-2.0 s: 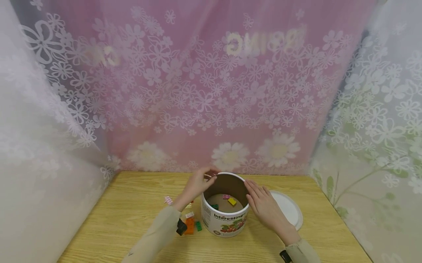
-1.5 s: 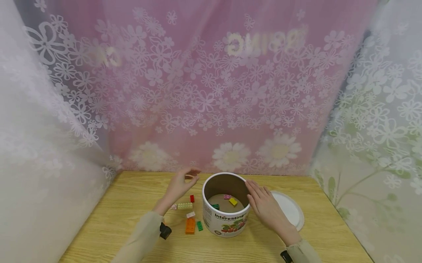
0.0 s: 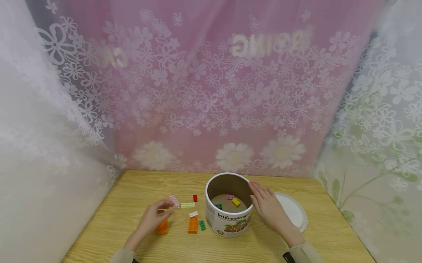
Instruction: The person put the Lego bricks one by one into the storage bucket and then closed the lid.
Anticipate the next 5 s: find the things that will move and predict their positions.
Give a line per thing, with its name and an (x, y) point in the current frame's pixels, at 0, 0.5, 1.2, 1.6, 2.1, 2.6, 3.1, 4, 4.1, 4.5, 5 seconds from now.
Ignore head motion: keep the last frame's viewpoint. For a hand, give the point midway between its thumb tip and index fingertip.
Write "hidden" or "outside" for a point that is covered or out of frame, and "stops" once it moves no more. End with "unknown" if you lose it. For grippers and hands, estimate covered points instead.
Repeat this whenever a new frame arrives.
short orange Lego brick: (163, 227) (163, 227) (164, 225) (167, 216) (172, 204) (180, 196) (189, 190) (211, 183) (214, 182) (224, 185) (230, 188)
left hand: (179, 207) (172, 217) (172, 224) (176, 216) (181, 204) (189, 196) (197, 190) (220, 183) (222, 183) (231, 185) (237, 189)

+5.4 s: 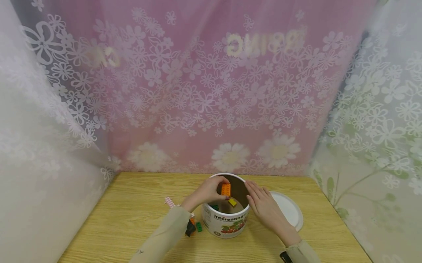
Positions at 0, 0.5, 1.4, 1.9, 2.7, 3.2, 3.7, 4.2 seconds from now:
short orange Lego brick: (226, 190) (233, 211) hidden hidden hidden hidden hidden hidden
left hand: (233, 190) (232, 182) (213, 173) (194, 177) (179, 197) (175, 206) (175, 203) (178, 192)

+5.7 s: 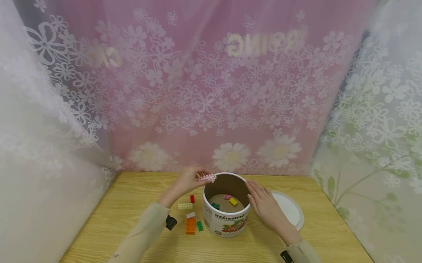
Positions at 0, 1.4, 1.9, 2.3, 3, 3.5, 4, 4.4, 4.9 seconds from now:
long light pink Lego brick: (207, 178) (227, 189) (225, 202) stops
long pale yellow Lego brick: (185, 206) (185, 206) (185, 206) (185, 206) (185, 206) (185, 206) (186, 206) (185, 202) (185, 193)
left hand: (215, 178) (233, 186) (229, 176) (224, 174) (201, 183) (195, 197) (192, 207) (192, 202) (192, 193)

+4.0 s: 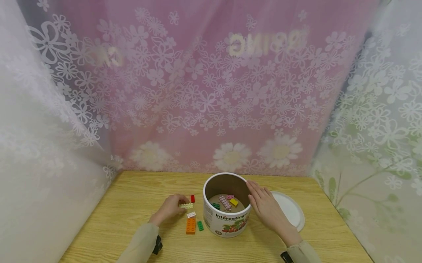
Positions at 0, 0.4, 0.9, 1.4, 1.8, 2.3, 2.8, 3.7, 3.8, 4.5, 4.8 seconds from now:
long pale yellow Lego brick: (187, 206) (186, 201) (186, 193) (189, 184) (198, 181) (213, 180) (223, 184) (215, 204) stops
left hand: (193, 207) (193, 202) (193, 193) (196, 185) (205, 181) (219, 181) (230, 185) (228, 181) (227, 179) (210, 176) (204, 183)

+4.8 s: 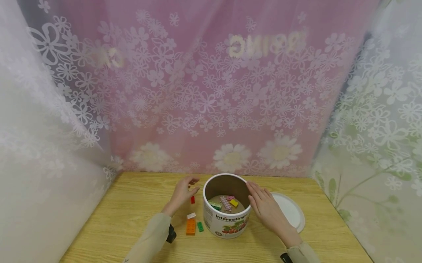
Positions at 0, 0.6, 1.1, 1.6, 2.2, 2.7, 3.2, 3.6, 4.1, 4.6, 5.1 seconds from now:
small red Lego brick: (193, 199) (193, 198) (194, 195) (194, 188) (196, 181) (207, 181) (218, 183) (221, 185) (229, 199) stops
left hand: (204, 183) (200, 197) (201, 197) (201, 189) (204, 181) (215, 182) (226, 184) (229, 185) (230, 184) (223, 179) (207, 182)

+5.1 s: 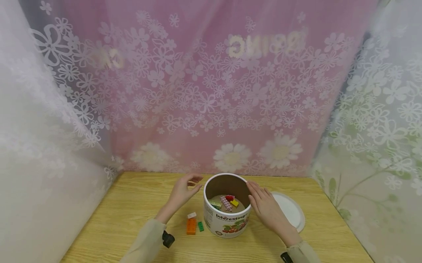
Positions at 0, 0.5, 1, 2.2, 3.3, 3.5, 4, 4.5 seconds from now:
small white Lego brick: (192, 215) (192, 215) (192, 215) (189, 197) (204, 182) (209, 182) (218, 187) (223, 192)
left hand: (207, 181) (200, 196) (200, 210) (198, 197) (213, 182) (218, 182) (227, 187) (231, 192)

